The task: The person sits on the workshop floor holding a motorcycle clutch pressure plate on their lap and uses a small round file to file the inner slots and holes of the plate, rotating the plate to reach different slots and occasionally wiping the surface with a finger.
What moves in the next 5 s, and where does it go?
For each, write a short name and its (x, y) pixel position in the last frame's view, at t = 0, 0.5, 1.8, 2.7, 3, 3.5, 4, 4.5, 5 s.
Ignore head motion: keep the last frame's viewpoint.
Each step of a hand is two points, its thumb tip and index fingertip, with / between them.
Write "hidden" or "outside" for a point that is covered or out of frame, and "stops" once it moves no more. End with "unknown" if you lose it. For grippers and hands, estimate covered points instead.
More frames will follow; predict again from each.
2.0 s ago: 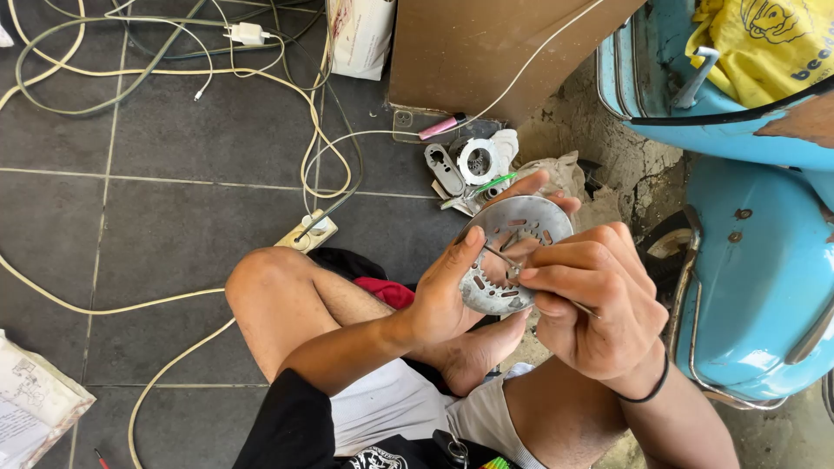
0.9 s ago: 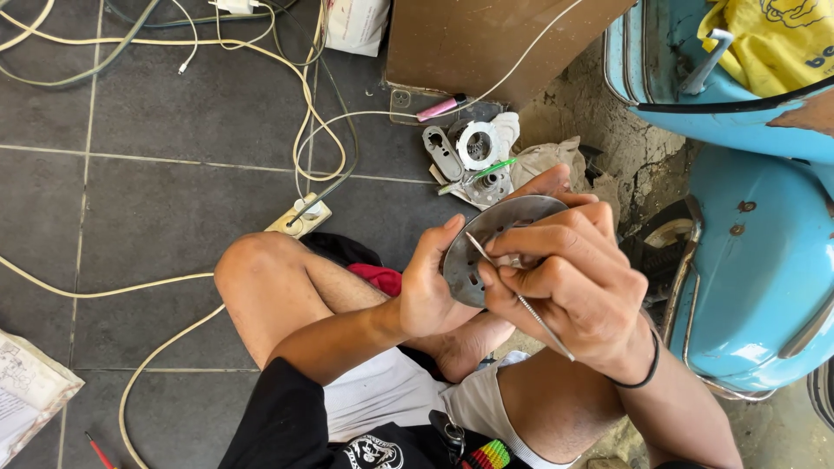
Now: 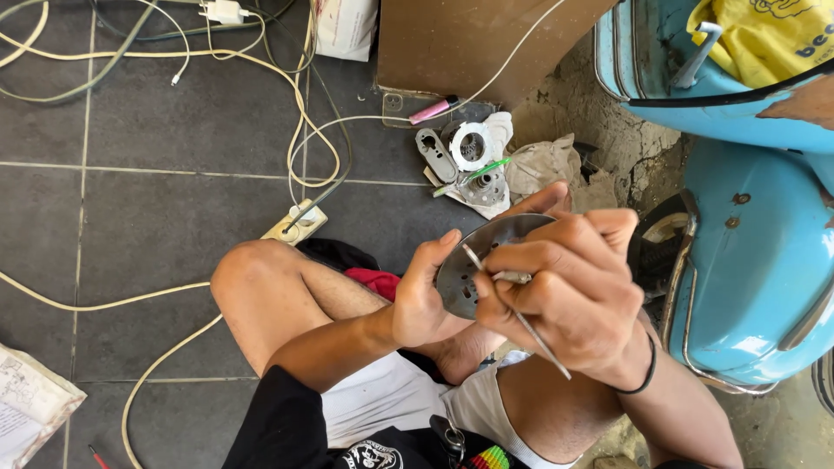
round slotted metal clutch plate: (499, 266) (498, 270) (497, 274) (498, 271) (498, 271) (498, 231) (498, 222) (488, 246) (487, 257)
small thin metal file: (516, 311) (513, 318) (509, 322) (510, 325) (521, 313) (571, 250) (535, 227) (495, 254) (503, 253)
left hand: (458, 233)/(526, 240) (458, 240)/(520, 249) (457, 245)/(512, 261) (453, 244)/(467, 303) (456, 240)/(555, 204) (443, 184)/(537, 162) (450, 177)/(539, 157) (444, 210)/(511, 219) (450, 221)/(512, 238)
right hand: (474, 273)/(515, 307) (468, 282)/(509, 316) (469, 283)/(510, 318) (470, 286)/(511, 320) (478, 278)/(522, 306) (526, 247)/(553, 233) (533, 234)/(529, 213) (481, 269)/(465, 250) (484, 268)/(466, 253)

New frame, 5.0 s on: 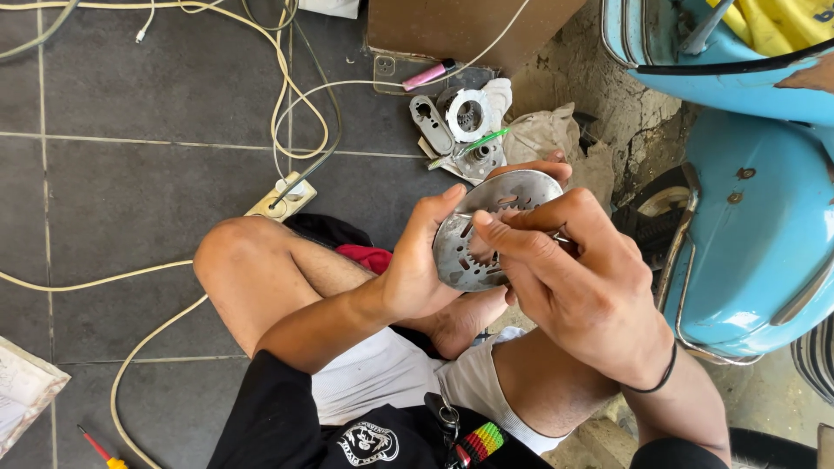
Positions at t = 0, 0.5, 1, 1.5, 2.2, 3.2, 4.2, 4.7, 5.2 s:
round slotted metal clutch plate: (498, 231) (498, 233) (502, 233) (502, 233) (496, 236) (500, 227) (496, 230) (506, 211) (511, 216)
small thin metal file: (519, 228) (518, 236) (524, 235) (524, 234) (506, 249) (522, 239) (519, 244) (521, 224) (526, 215)
left hand: (459, 190)/(526, 211) (454, 193)/(522, 215) (458, 193)/(527, 218) (457, 191)/(524, 221) (458, 195)/(551, 183) (449, 184)/(518, 222) (447, 189)/(526, 205) (448, 197)/(557, 138) (451, 189)/(519, 201)
right hand: (496, 243)/(479, 227) (493, 251)/(476, 233) (498, 244)/(487, 235) (495, 244)/(487, 237) (492, 269)/(473, 245) (501, 250)/(485, 232) (504, 267)/(482, 238) (516, 224)/(509, 200) (516, 212)/(516, 205)

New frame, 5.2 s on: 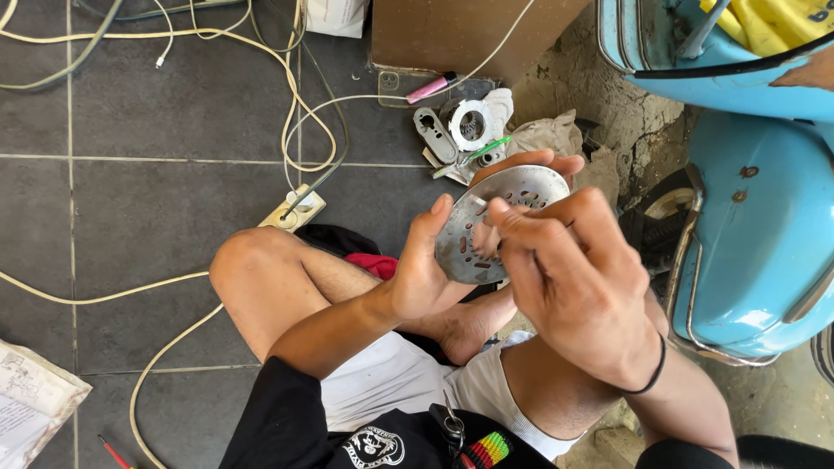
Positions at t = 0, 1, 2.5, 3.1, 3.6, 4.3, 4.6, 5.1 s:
round slotted metal clutch plate: (502, 224) (497, 230) (499, 232) (498, 228) (489, 221) (493, 208) (487, 211) (492, 204)
small thin metal file: (512, 221) (516, 223) (505, 244) (512, 243) (500, 241) (502, 233) stops
left hand: (443, 201)/(508, 209) (447, 203)/(528, 166) (447, 218)/(527, 164) (443, 219)/(525, 160) (434, 214)/(516, 151) (416, 189)/(501, 146) (434, 209)/(514, 132) (421, 197)/(494, 141)
right hand: (503, 220)/(501, 213) (500, 221)/(509, 225) (487, 240)/(490, 229) (493, 232)/(501, 233) (491, 238)/(487, 234) (487, 223)/(485, 222) (484, 240)/(477, 221) (479, 235)/(471, 221)

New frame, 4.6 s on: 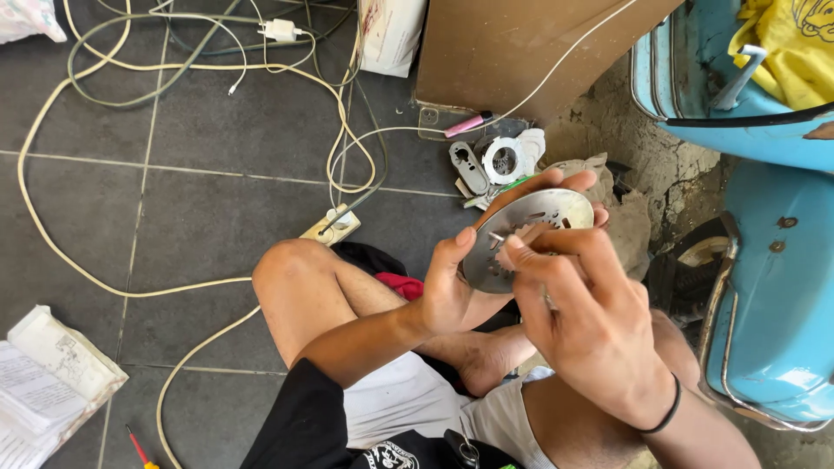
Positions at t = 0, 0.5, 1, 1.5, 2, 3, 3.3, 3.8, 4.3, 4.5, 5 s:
round slotted metal clutch plate: (526, 240) (530, 235) (524, 233) (546, 233) (544, 247) (536, 259) (534, 258) (531, 258) (533, 258) (536, 254) (540, 259)
small thin metal file: (534, 258) (536, 258) (520, 258) (566, 251) (557, 273) (573, 259) (567, 261) (559, 264) (567, 260) (572, 252) (571, 254)
left hand: (478, 233)/(556, 172) (465, 223)/(536, 179) (463, 231)/(523, 175) (481, 222)/(551, 175) (486, 237)/(544, 193) (478, 257)/(547, 212) (479, 260)/(541, 218) (479, 248)/(540, 220) (484, 246)/(540, 228) (487, 243)/(546, 223) (494, 242)/(549, 226)
right hand: (521, 267)/(516, 247) (517, 261)/(511, 247) (513, 266)/(505, 255) (549, 261)/(543, 269) (538, 256)/(550, 269) (560, 248)/(563, 251) (554, 272)/(549, 259) (549, 260)/(548, 251) (555, 263)/(556, 256) (567, 244)/(565, 234) (558, 243)/(562, 243)

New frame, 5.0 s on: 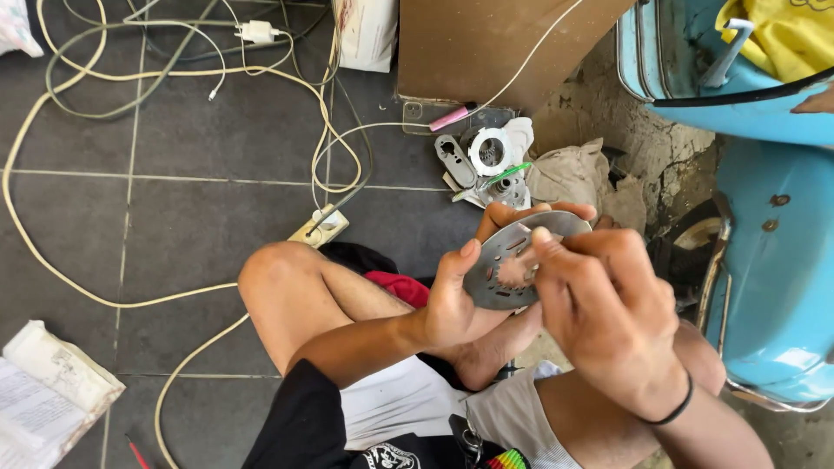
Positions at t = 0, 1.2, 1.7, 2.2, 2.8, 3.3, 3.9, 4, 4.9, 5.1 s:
round slotted metal clutch plate: (525, 259) (516, 260) (564, 240) (546, 188) (570, 219) (573, 235) (570, 257) (568, 253) (560, 255) (560, 256)
small thin metal file: (558, 251) hidden hidden hidden (605, 226) (627, 221) (582, 273) (592, 259) (577, 267) (581, 260)
left hand: (478, 245)/(532, 225) (448, 240)/(521, 200) (483, 215)/(576, 173) (465, 159)/(559, 104) (505, 187)/(597, 134) (513, 201)/(610, 160) (518, 210)/(612, 190) (520, 209)/(607, 189) (521, 215)/(598, 200) (523, 216)/(599, 201)

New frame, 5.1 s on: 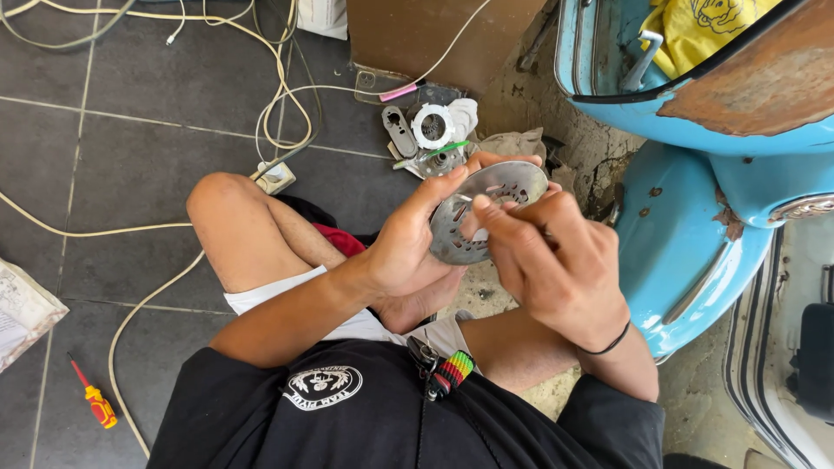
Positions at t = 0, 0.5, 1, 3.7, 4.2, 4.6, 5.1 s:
round slotted metal clutch plate: (489, 212) (480, 220) (479, 221) (443, 193) (442, 191) (446, 194) (444, 186)
small thin metal file: (506, 218) (484, 233) (495, 228) hidden hidden hidden hidden
left hand: (460, 173)/(525, 167) (453, 179)/(520, 169) (453, 181)/(518, 174) (393, 151)/(473, 136) (393, 149)/(473, 132) (394, 152)/(476, 132) (390, 155)/(470, 116)
right hand: (497, 218)/(481, 204) (477, 235)/(463, 213) (481, 231)/(468, 213) unknown

